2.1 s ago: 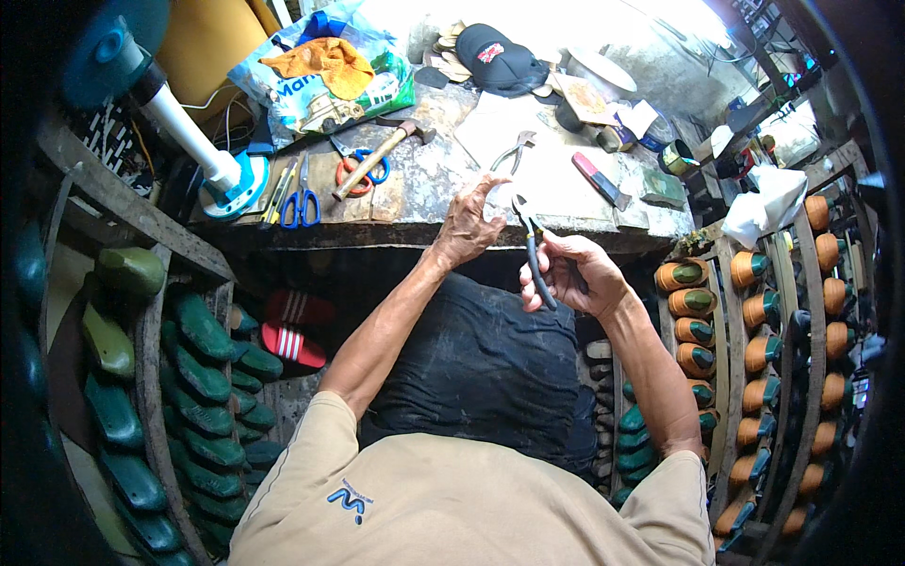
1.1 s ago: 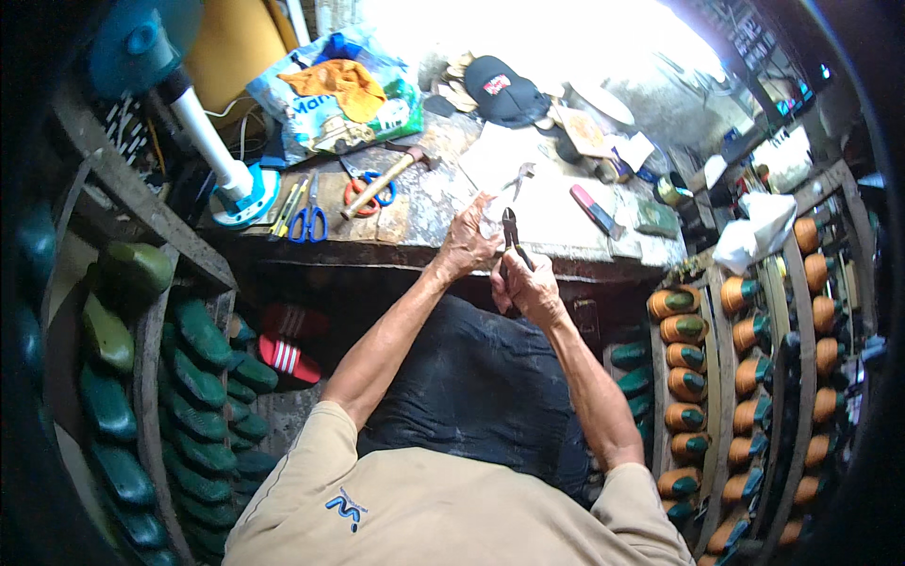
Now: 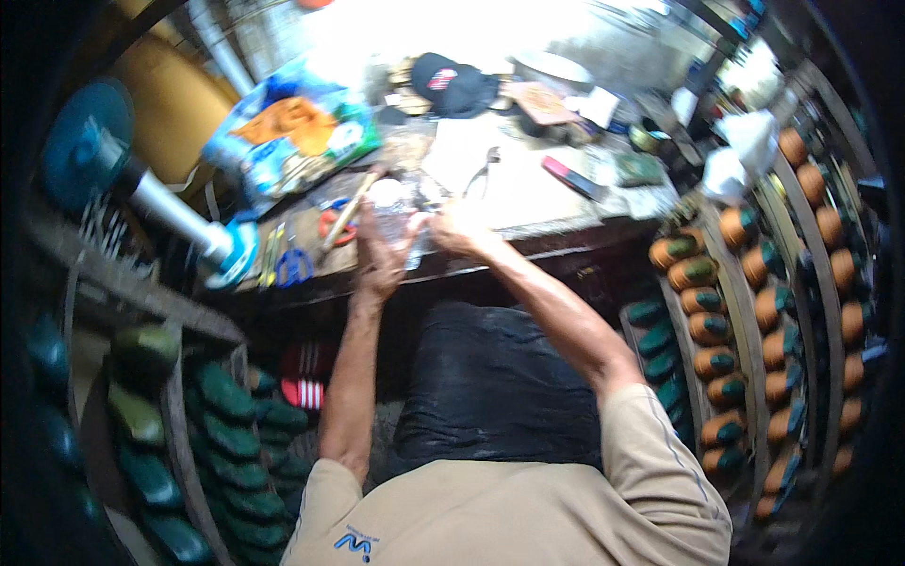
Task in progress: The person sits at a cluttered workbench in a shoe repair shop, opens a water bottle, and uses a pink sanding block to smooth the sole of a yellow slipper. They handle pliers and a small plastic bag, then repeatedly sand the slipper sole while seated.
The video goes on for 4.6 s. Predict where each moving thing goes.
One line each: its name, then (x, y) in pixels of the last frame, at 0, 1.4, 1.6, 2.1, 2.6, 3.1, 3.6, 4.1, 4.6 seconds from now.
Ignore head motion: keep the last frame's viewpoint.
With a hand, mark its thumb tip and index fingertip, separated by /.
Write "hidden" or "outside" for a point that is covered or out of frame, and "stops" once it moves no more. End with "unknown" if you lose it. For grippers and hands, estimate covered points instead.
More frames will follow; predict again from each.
clear plastic water bottle: (392, 216) (571, 172) (572, 171) (578, 172) (589, 189) (600, 171) (578, 164) (531, 149) (525, 153)
pink-handled flat knife: (571, 177) (644, 235) (646, 234) (652, 234) (647, 229) (656, 234) (643, 225) (621, 238) (615, 229)
left hand: (420, 216)/(389, 185) (568, 213)/(578, 190) (564, 208)/(575, 190) (572, 216)/(582, 183) (577, 214)/(576, 196) (587, 203)/(588, 190) (593, 181)/(583, 150) (550, 166)/(513, 135) (541, 172)/(512, 145)
right hand: (431, 220)/(444, 224) (627, 226)/(624, 224) (625, 222)/(621, 221) (632, 223)/(627, 225) (632, 216)/(625, 216) (631, 221)/(625, 220) (638, 217)/(632, 224) (618, 239)/(606, 217) (619, 236)/(611, 215)

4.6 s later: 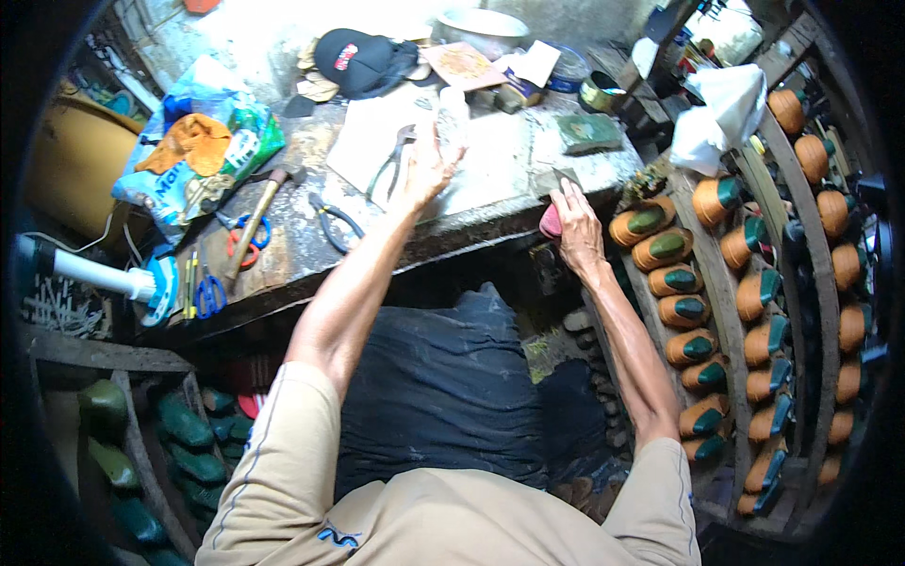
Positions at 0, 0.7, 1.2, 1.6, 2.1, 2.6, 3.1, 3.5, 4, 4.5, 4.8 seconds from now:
clear plastic water bottle: (447, 127) (442, 155) (452, 153) (460, 151) (459, 152) (462, 158) (467, 154) (495, 126) (457, 149) (421, 158) (426, 165)
pink-handled flat knife: (553, 215) (542, 216) (533, 226) (526, 224) (532, 224) (545, 217) (539, 215) (540, 218) (533, 215) (598, 163) (600, 214)
left hand: (467, 148)/(432, 119) (458, 174)/(423, 144) (469, 177)/(440, 156) (473, 183)/(445, 156) (473, 183)/(443, 164) (471, 183)/(445, 161) (475, 185)/(489, 146) (512, 141)/(512, 135) (467, 165)/(462, 139) (438, 173)/(394, 150) (444, 176)/(396, 157)
right hand: (567, 215)/(556, 191) (562, 220)/(554, 196) (542, 225)/(531, 202) (540, 226)/(530, 202) (542, 224)/(526, 199) (554, 219)/(545, 192) (555, 221)/(547, 198) (553, 217)/(544, 197) (541, 220)/(529, 198) (579, 157)/(577, 152) (601, 200)/(598, 194)

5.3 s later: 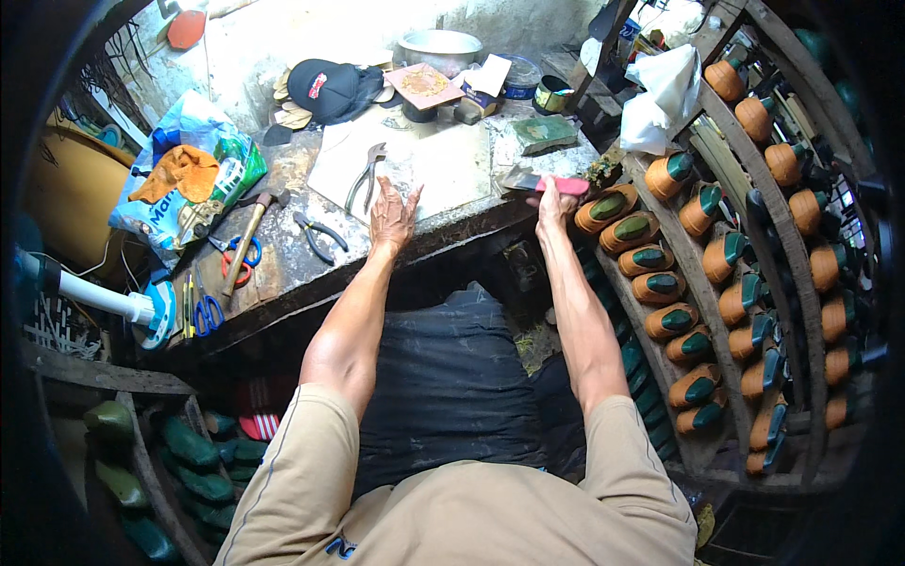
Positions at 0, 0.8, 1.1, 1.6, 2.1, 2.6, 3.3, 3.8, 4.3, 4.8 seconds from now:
pink-handled flat knife: (549, 184) (504, 213) (506, 222) (509, 210) (520, 204) (518, 205) (508, 209) (512, 220) (554, 196) (523, 208)
left hand: (418, 190)/(376, 176) (423, 189)/(382, 176) (423, 194)/(378, 175) (425, 191)/(383, 181) (429, 188)/(394, 173) (431, 190)/(400, 175) (423, 196)/(383, 165) (424, 194)/(386, 169) (427, 195)/(386, 175) (430, 193)/(391, 176)
right hand: (551, 168)/(550, 173) (523, 215)/(508, 192) (513, 221)/(498, 203) (514, 214)/(502, 192) (525, 215)/(513, 189) (527, 214)/(517, 190) (522, 218)/(506, 194) (523, 223)/(504, 202) (548, 186)/(551, 182) (528, 213)/(515, 193)

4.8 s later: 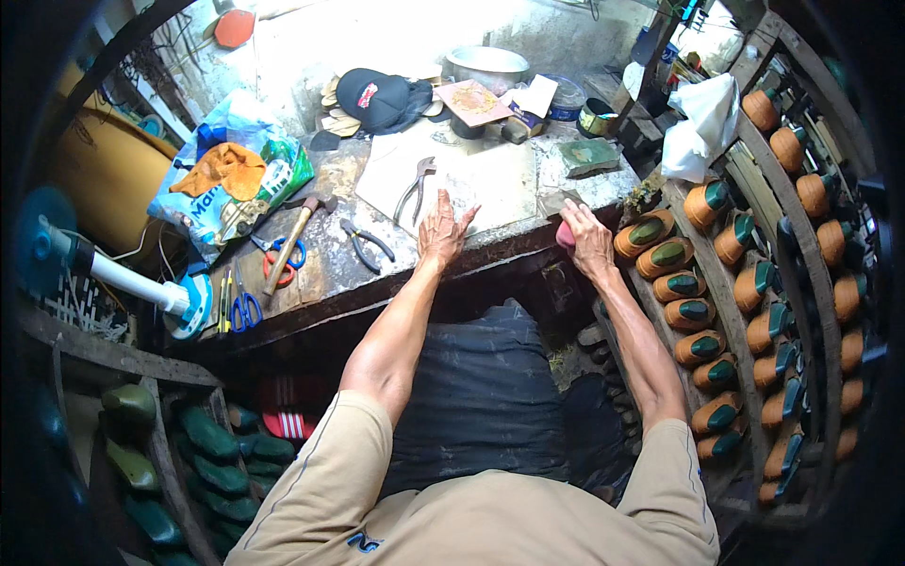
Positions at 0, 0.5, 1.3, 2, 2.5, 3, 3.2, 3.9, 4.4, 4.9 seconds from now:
clear plastic water bottle: (457, 195) (512, 176) (611, 214) (617, 235) (607, 218) (612, 218) (602, 216) (569, 192) (464, 182) (470, 208)
pink-handled flat knife: (566, 229) (580, 202) (636, 219) (647, 237) (637, 216) (644, 212) (634, 209) (599, 188) (622, 189) (622, 228)
small open cardboard box: (529, 106) (529, 106) (530, 99) (564, 105) (395, 82) (357, 129) (361, 112) (355, 132) stops
left hand: (477, 210)/(438, 190) (517, 205)/(492, 178) (544, 118)/(529, 99) (556, 123)/(558, 113) (389, 95)/(397, 69) (340, 131)/(341, 112) (364, 115)/(368, 97) (570, 225)/(555, 175) (483, 206)/(452, 175) (480, 222)/(446, 201)
right hand: (571, 235)/(559, 214) (584, 205)/(587, 202) (605, 210)/(617, 209) (615, 227)/(639, 221) (602, 211)/(629, 198) (606, 209)/(626, 195) (597, 206)/(615, 195) (561, 190)/(575, 171) (619, 169)/(610, 186) (617, 213)/(612, 216)

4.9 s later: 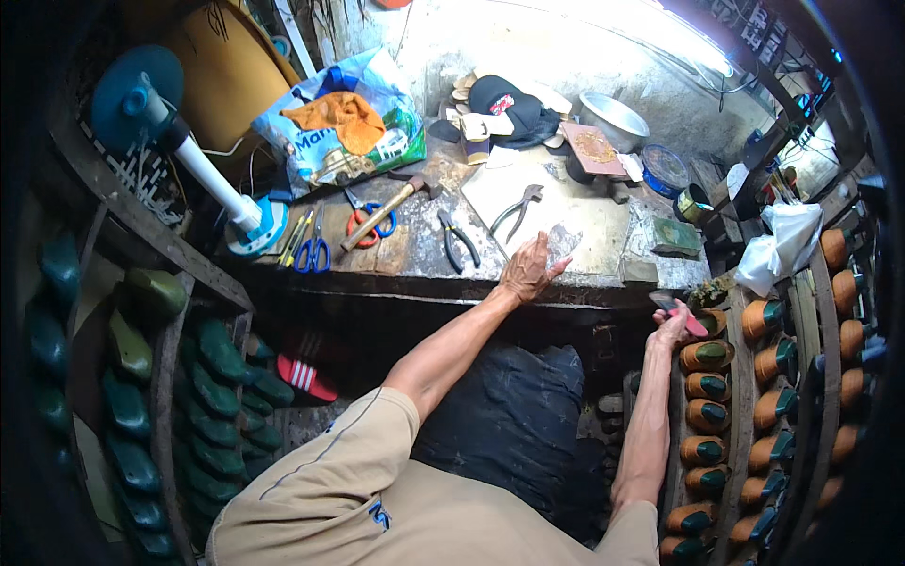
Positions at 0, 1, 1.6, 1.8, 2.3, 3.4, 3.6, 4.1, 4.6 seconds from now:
clear plastic water bottle: (559, 245) (601, 282) (613, 260) (582, 236) (565, 225) (675, 177) (676, 175) (670, 187) (673, 193)
pink-handled flat knife: (680, 314) (655, 294) (660, 299) (656, 288) (619, 306) (644, 303) stops
left hand: (563, 262)/(539, 230) (597, 305)/(597, 265) (602, 280)/(610, 240) (585, 256)/(577, 222) (573, 249)/(545, 217) (674, 199)/(663, 167) (675, 199)/(663, 165) (671, 203)/(661, 170) (611, 283)/(618, 271)
right hand: (681, 299)/(676, 299) (655, 283)/(648, 283) (658, 284)/(653, 284) (659, 273)/(651, 276) (627, 304)/(621, 285) (647, 294)/(642, 288) (646, 293)/(641, 288) (653, 294)/(649, 289) (662, 292)/(657, 289)

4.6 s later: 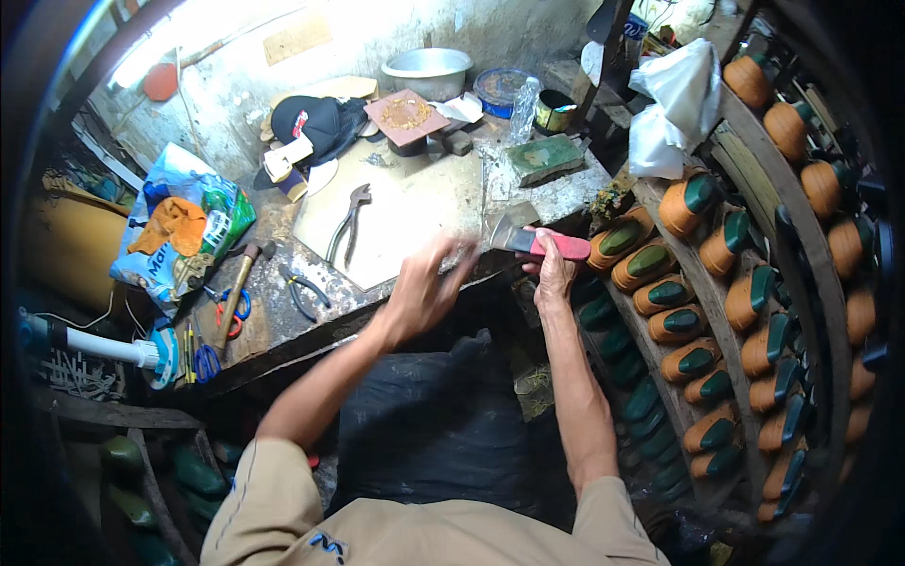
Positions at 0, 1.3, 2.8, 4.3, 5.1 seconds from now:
pink-handled flat knife: (542, 242) (511, 260) (523, 242) (509, 266) (512, 265)
left hand: (468, 258)/(469, 241) (325, 476)/(312, 465) (382, 293)/(374, 270) (379, 286)/(364, 255) (396, 274)/(373, 247)
right hand: (552, 228)/(547, 225) (523, 256)/(510, 237) (534, 255)/(515, 225) (525, 263)/(507, 238) (533, 272)/(505, 245)

